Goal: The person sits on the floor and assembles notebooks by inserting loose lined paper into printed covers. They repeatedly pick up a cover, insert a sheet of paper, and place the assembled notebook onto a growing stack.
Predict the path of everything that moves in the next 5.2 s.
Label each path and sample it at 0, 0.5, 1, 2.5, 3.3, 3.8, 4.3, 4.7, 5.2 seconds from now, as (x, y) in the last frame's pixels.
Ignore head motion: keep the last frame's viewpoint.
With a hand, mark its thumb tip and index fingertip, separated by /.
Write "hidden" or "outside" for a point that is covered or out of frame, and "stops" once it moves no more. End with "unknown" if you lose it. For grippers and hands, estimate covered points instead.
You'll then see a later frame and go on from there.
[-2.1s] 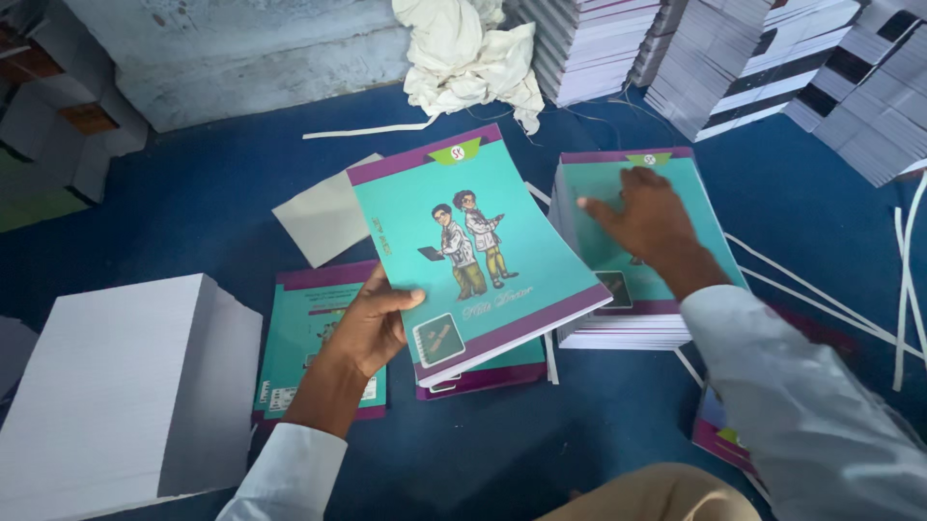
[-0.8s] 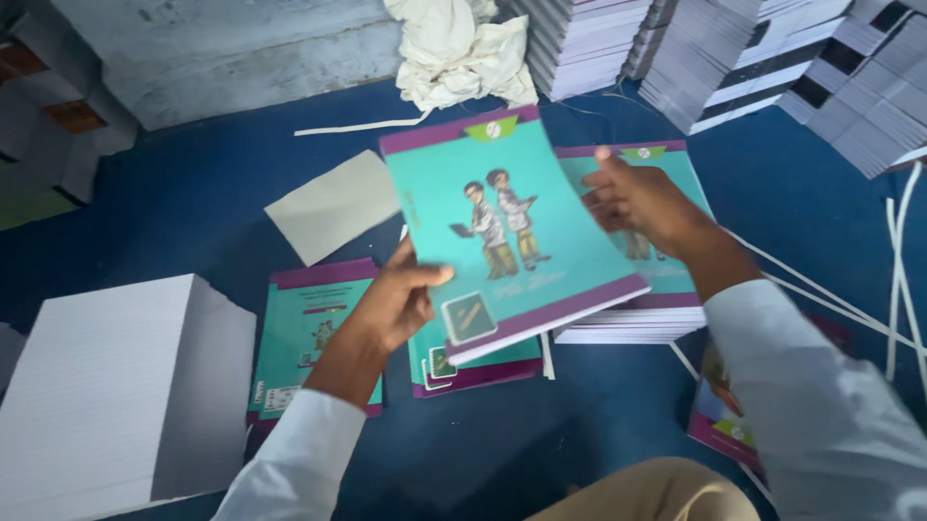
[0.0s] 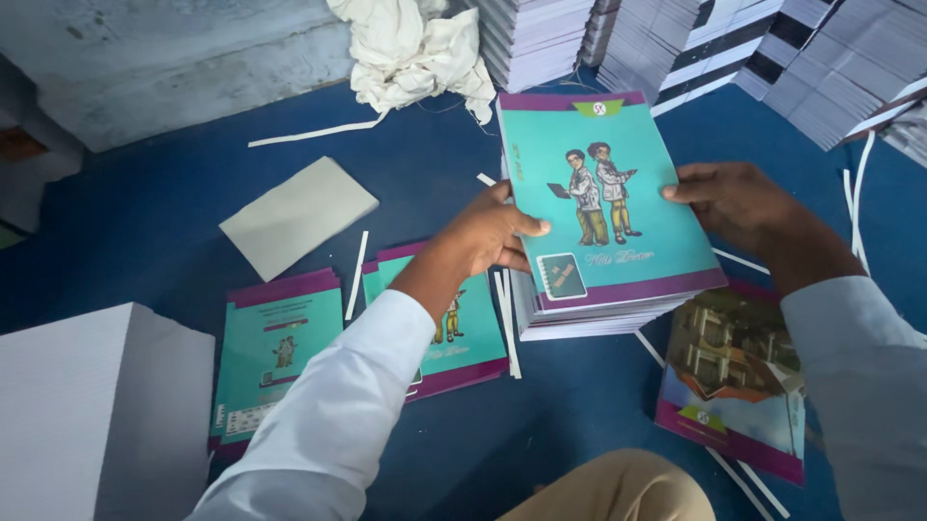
left hand: (548, 225)/(536, 191) (551, 227)/(531, 197) (546, 228)/(527, 199) (549, 230)/(539, 205) (549, 227)/(541, 208) (553, 213)/(535, 214) (568, 174)/(557, 186) (564, 165)/(542, 175) (535, 190)/(531, 210)
right hand: (668, 190)/(658, 186) (663, 194)/(654, 194) (659, 195)/(651, 196) (655, 198)/(654, 199) (657, 196)/(653, 197) (652, 197)/(650, 209) (680, 141)/(651, 209) (661, 143)/(641, 203) (697, 174)/(650, 226)

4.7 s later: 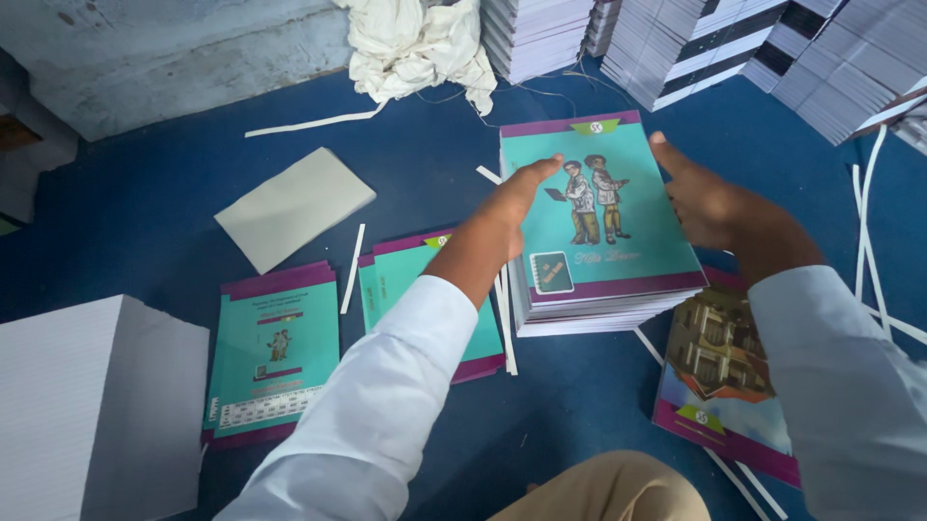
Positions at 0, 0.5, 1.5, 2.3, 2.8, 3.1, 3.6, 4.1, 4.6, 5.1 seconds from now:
left hand: (562, 158)/(541, 168) (531, 185)/(528, 204) (581, 122)/(556, 94) (589, 121)/(561, 115) (596, 122)/(560, 92) (536, 113)/(491, 101) (550, 204)/(516, 197) (550, 232)/(529, 193) (554, 207)/(521, 196) (434, 249)/(405, 246)
right hand: (663, 136)/(641, 198) (699, 169)/(651, 223) (684, 302)/(683, 263) (680, 303)/(677, 273) (682, 303)/(675, 267) (741, 243)/(701, 253) (697, 196)/(653, 221) (643, 223)/(668, 216) (638, 227)/(656, 217) (655, 189)/(667, 172)

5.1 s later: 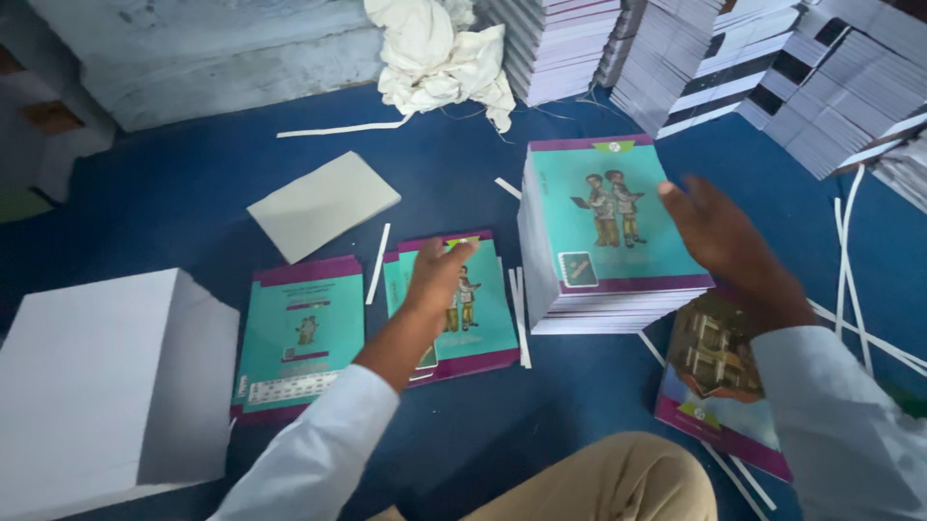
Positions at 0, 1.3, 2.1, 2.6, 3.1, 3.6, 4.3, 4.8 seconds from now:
bunch of lined paper: (75, 391) (75, 391) (75, 391) (75, 391) (75, 391) (75, 391) (96, 369) (95, 367)
left hand: (473, 241)/(439, 240) (337, 388)/(329, 364) (327, 389)/(325, 370) (164, 335)/(169, 324) (169, 380)/(130, 378) (151, 378)/(129, 378) (162, 375)/(131, 375) (148, 375)/(123, 377)
right hand: (670, 199)/(679, 186) (425, 360)/(435, 336) (426, 370)/(440, 343) (427, 371)/(436, 343) (430, 375)/(440, 349) (429, 379)/(437, 350) stops

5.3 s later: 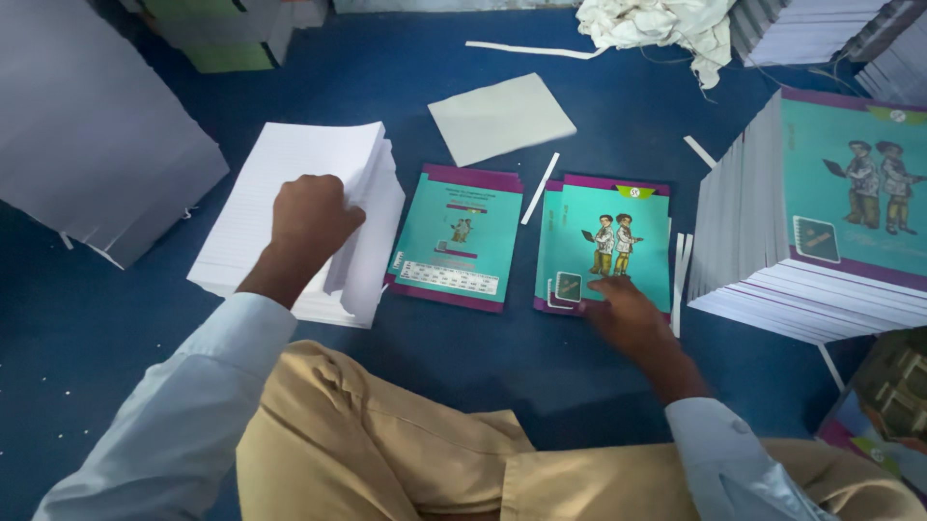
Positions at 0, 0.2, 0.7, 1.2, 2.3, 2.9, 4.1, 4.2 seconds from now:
bunch of lined paper: (294, 207) (291, 205) (287, 201) (289, 201) (285, 199) (287, 199) (463, 186) (478, 197)
left hand: (355, 214)/(335, 211) (354, 215)/(335, 208) (353, 212)/(329, 164) (361, 217)/(332, 181) (240, 260)/(283, 259) (272, 251)/(291, 248) (409, 214)/(420, 204) (422, 218)/(434, 208)
right hand: (583, 304)/(594, 286) (568, 280)/(572, 260) (392, 189)/(383, 204) (369, 173)/(354, 206) (334, 215)/(340, 214) (336, 217)/(341, 217) (621, 171)/(617, 161) (616, 176)/(617, 162)

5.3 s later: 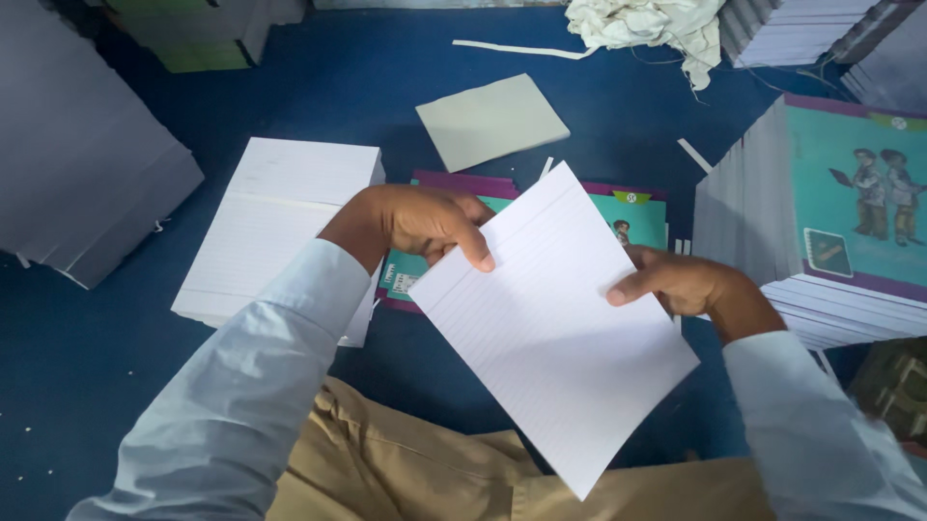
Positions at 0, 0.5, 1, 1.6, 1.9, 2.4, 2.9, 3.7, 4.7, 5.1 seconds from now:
bunch of lined paper: (556, 321) (556, 336) (583, 267) (535, 265) (527, 271) (515, 264) (489, 258) (486, 276) (452, 284) (440, 286)
teal front cover: (637, 229) (637, 229) (637, 229) (637, 229) (637, 229) (637, 229) (637, 229) (609, 251) (510, 271) (494, 277)
left hand: (483, 265)/(503, 251) (494, 258)/(515, 249) (453, 177)/(513, 235) (478, 275)/(484, 275) (490, 291)/(479, 272) (480, 290)/(471, 268) (460, 284)/(447, 264) (463, 293)/(453, 272) (438, 261)/(443, 275) (444, 268)/(452, 273)
right hand: (618, 298)/(593, 251) (608, 318)/(581, 292) (632, 269)/(616, 244) (572, 270)/(564, 257) (560, 274)/(559, 262) (554, 263)/(559, 263) (570, 314)/(581, 269) (595, 295)/(597, 289) (499, 335)/(499, 325) (479, 341)/(483, 316)

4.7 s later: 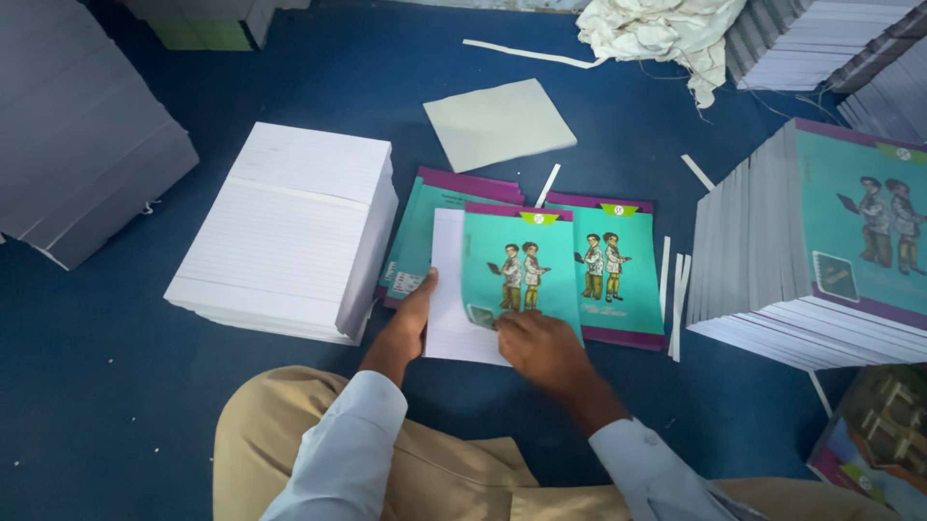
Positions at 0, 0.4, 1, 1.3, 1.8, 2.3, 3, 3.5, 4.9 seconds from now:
bunch of lined paper: (455, 287) (443, 288) (434, 285) (433, 285) hidden hidden hidden hidden (506, 267)
teal front cover: (521, 278) (501, 281) (489, 284) (486, 283) (483, 281) (483, 281) (483, 281) (486, 277) (578, 264)
left hand: (443, 262)/(444, 277) (449, 269)/(454, 275) (432, 265)/(443, 281) (432, 267)/(444, 286) (432, 266)/(445, 283) (431, 268)/(444, 285) (437, 268)/(447, 282) (462, 291)/(453, 274) (504, 272)/(501, 277)
right hand: (502, 341)/(502, 332) (482, 346)/(486, 321) (485, 341)/(498, 300) (483, 340)/(493, 302) (481, 340)/(491, 301) (480, 340)/(489, 301) (479, 339)/(489, 300) (498, 318)/(511, 281) (602, 292)/(604, 281)

